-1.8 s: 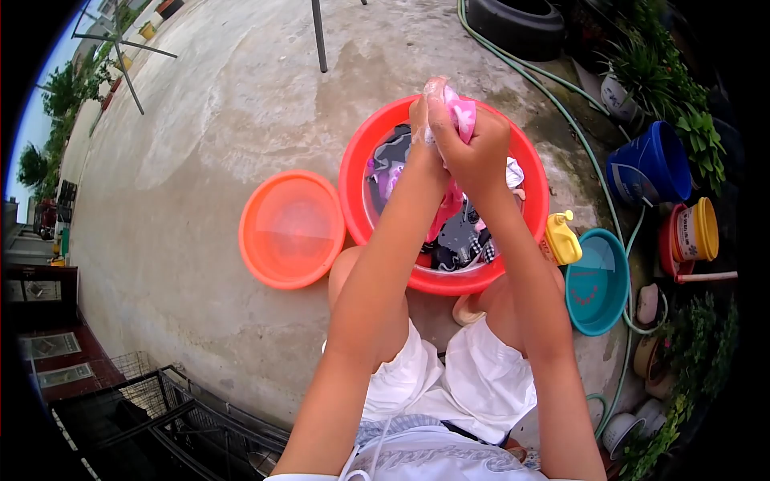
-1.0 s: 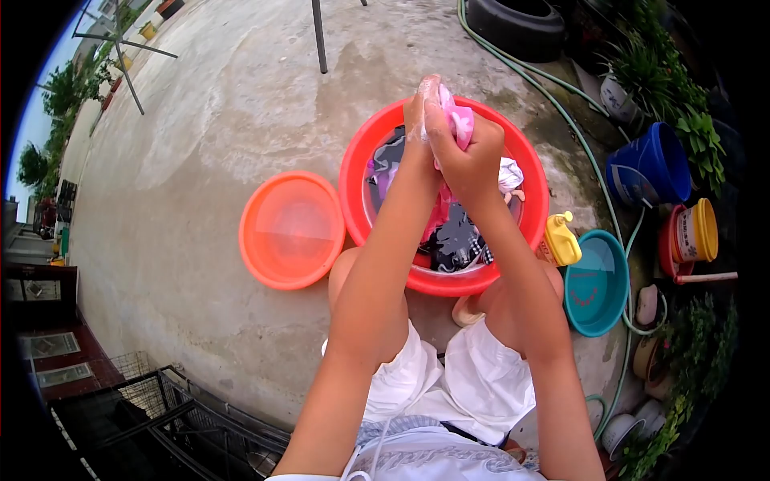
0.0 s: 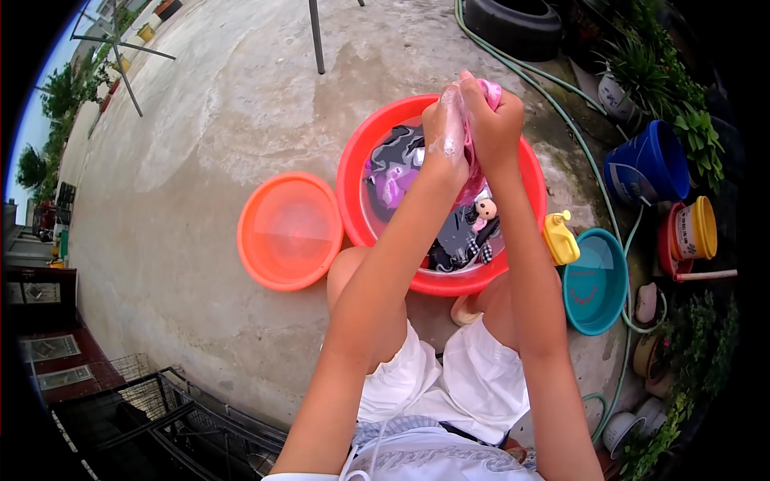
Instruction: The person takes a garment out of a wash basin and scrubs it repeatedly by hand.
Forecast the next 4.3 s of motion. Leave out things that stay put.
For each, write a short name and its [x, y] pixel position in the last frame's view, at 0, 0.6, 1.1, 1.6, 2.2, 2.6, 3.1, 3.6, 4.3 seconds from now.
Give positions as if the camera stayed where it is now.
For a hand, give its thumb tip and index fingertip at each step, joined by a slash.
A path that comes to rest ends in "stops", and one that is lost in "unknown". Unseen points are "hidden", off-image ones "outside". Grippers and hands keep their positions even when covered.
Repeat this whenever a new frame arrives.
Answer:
pink garment: [472, 154] [462, 154] [467, 146] [469, 133] [468, 159] [447, 156] [478, 150] [461, 151] [471, 147]
left hand: [452, 82]/[470, 97] [450, 88]/[466, 93] [440, 75]/[454, 97] [417, 61]/[433, 93] [470, 103]/[485, 121] [441, 81]/[447, 96] [473, 87]/[479, 106] [447, 87]/[459, 95] [456, 91]/[466, 110]
right hand: [467, 78]/[472, 111] [451, 93]/[462, 124] [484, 75]/[485, 110] [557, 73]/[539, 104] [481, 94]/[481, 130] [455, 105]/[452, 141] [490, 77]/[485, 109] [467, 82]/[466, 117] [478, 74]/[477, 106]

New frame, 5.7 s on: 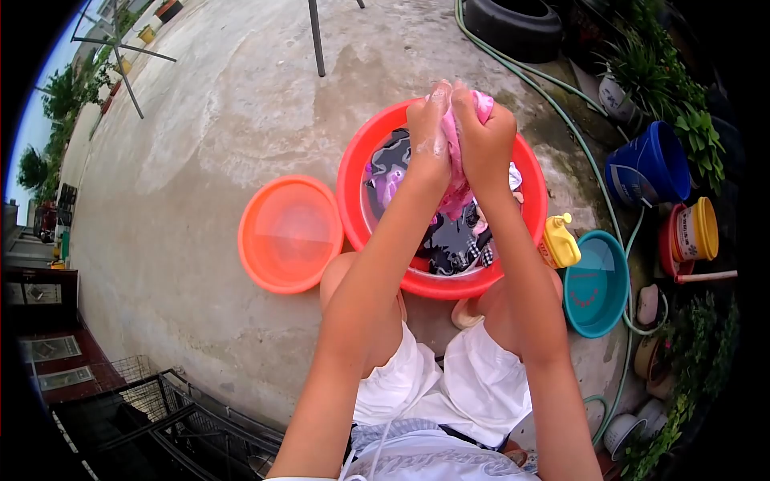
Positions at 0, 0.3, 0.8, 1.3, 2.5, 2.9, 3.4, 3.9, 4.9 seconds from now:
pink garment: [455, 154] [468, 150] [470, 151] [440, 167] [456, 155] [449, 155] [430, 163] [459, 154] [437, 154]
left hand: [444, 84]/[454, 108] [452, 89]/[463, 113] [454, 96]/[466, 113] [424, 81]/[436, 102] [441, 86]/[452, 98] [435, 85]/[446, 98] [419, 76]/[426, 96] [446, 88]/[454, 103] [422, 80]/[434, 99]
right hand: [459, 88]/[462, 124] [473, 77]/[471, 113] [473, 82]/[471, 112] [440, 101]/[446, 132] [456, 83]/[458, 117] [450, 89]/[451, 122] [432, 105]/[437, 138] [459, 80]/[458, 110] [441, 98]/[445, 131]

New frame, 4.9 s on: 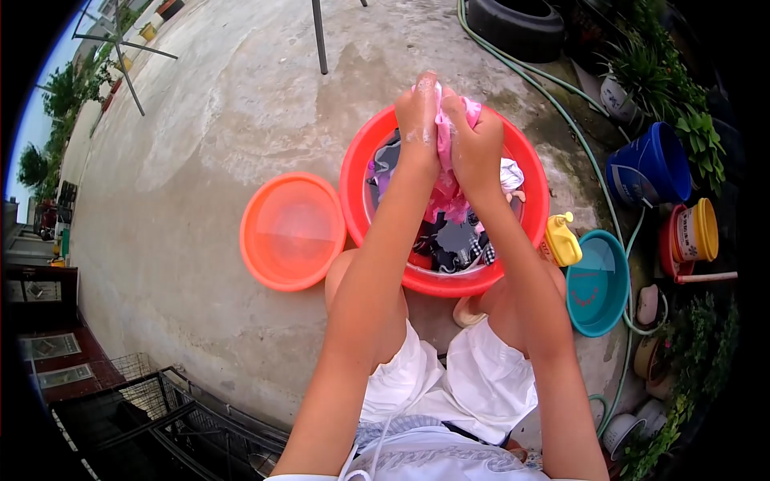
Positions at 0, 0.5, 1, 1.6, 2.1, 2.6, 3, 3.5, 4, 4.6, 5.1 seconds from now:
pink garment: [444, 152] [481, 149] [481, 149] [456, 149] [457, 148] [485, 147] [445, 171] [472, 146] [481, 146] [450, 147] [459, 148]
left hand: [429, 78]/[441, 97] [472, 93]/[481, 111] [468, 93]/[479, 120] [446, 81]/[458, 102] [445, 81]/[455, 100] [478, 98]/[485, 127] [433, 72]/[443, 96] [456, 85]/[468, 112] [466, 93]/[478, 118] [440, 83]/[450, 101] [444, 85]/[450, 110]
right hand: [449, 95]/[452, 128] [482, 78]/[481, 111] [483, 77]/[481, 109] [462, 92]/[462, 123] [462, 89]/[464, 124] [492, 76]/[488, 108] [443, 103]/[451, 133] [474, 80]/[476, 114] [480, 78]/[483, 111] [451, 96]/[459, 130] [460, 88]/[465, 125]

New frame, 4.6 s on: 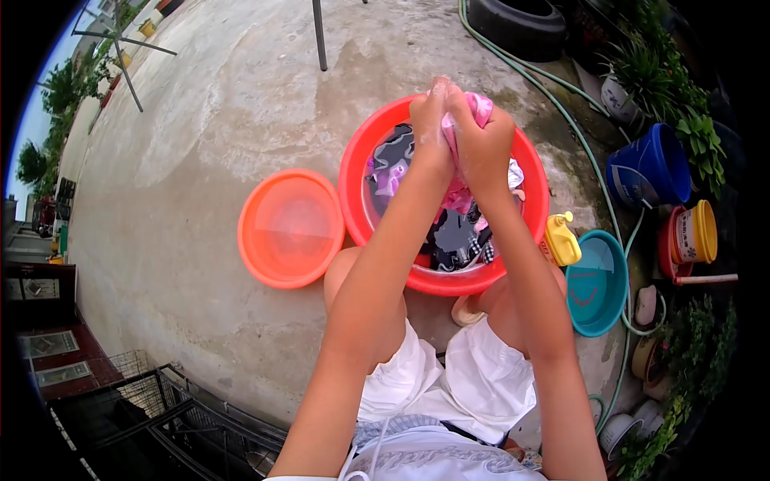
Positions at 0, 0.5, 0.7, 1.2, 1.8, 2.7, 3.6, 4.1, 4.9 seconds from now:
pink garment: [452, 144] [461, 146] [462, 125] [469, 146] [489, 147] [475, 145] [455, 144] [484, 147] [483, 146]
left hand: [442, 80]/[453, 98] [447, 82]/[453, 107] [436, 76]/[441, 99] [454, 82]/[465, 97] [474, 92]/[484, 116] [457, 86]/[469, 107] [442, 75]/[452, 91] [469, 91]/[481, 106] [470, 89]/[482, 118]
right hand: [454, 93]/[461, 127] [463, 85]/[468, 122] [446, 102]/[454, 134] [473, 79]/[475, 113] [487, 74]/[486, 105] [476, 75]/[478, 109] [459, 86]/[458, 120] [486, 77]/[486, 109] [484, 79]/[483, 110]

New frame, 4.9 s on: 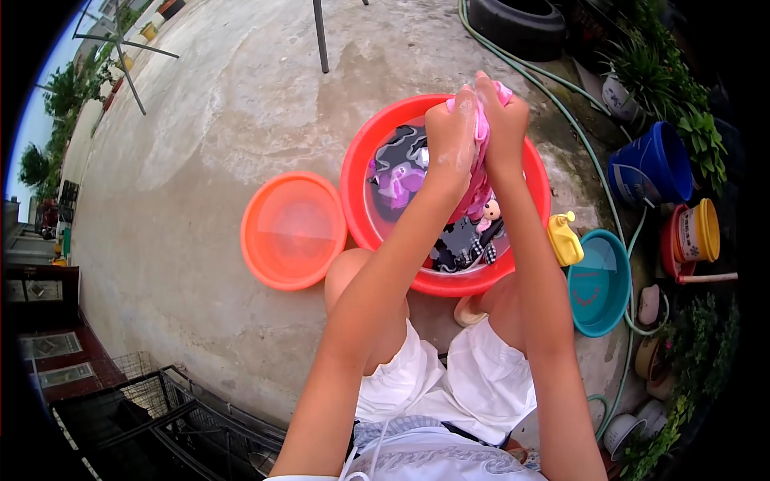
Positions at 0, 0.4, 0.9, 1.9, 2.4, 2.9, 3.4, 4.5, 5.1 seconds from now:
pink garment: [480, 147] [456, 145] [453, 145] [458, 145] [448, 147] [474, 148] [462, 151] [473, 149] [476, 149]
left hand: [466, 90]/[479, 118] [442, 80]/[458, 98] [443, 79]/[454, 97] [445, 81]/[459, 98] [436, 78]/[448, 98] [459, 92]/[470, 115] [450, 85]/[462, 105] [458, 92]/[471, 111] [461, 92]/[475, 111]
right hand: [481, 79]/[481, 111] [458, 91]/[463, 125] [453, 90]/[458, 123] [459, 90]/[463, 124] [449, 96]/[455, 130] [471, 77]/[467, 107] [462, 88]/[465, 121] [476, 79]/[474, 110] [478, 80]/[479, 113]

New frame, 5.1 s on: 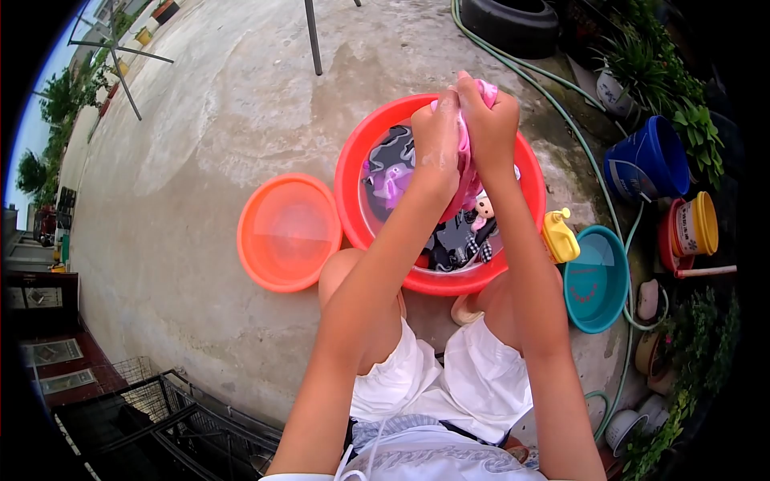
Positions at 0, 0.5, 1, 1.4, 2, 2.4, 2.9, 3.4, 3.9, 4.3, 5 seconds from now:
pink garment: [464, 147] [440, 128] [470, 146] [440, 147] [449, 144] [477, 144] [438, 148] [452, 147] [471, 147] [444, 125] [443, 147]
left hand: [449, 91]/[463, 109] [423, 77]/[425, 101] [459, 87]/[470, 106] [433, 81]/[444, 98] [438, 81]/[450, 99] [464, 97]/[474, 112] [431, 80]/[434, 100] [437, 83]/[448, 106] [455, 92]/[468, 106] [422, 77]/[427, 99] [427, 79]/[439, 100]
right hand: [465, 78]/[467, 111] [418, 112]/[437, 142] [475, 76]/[472, 110] [438, 95]/[447, 129] [448, 83]/[454, 117] [474, 75]/[476, 105] [431, 98]/[444, 131] [454, 81]/[457, 116] [467, 78]/[469, 110] [421, 105]/[438, 140] [440, 90]/[447, 126]

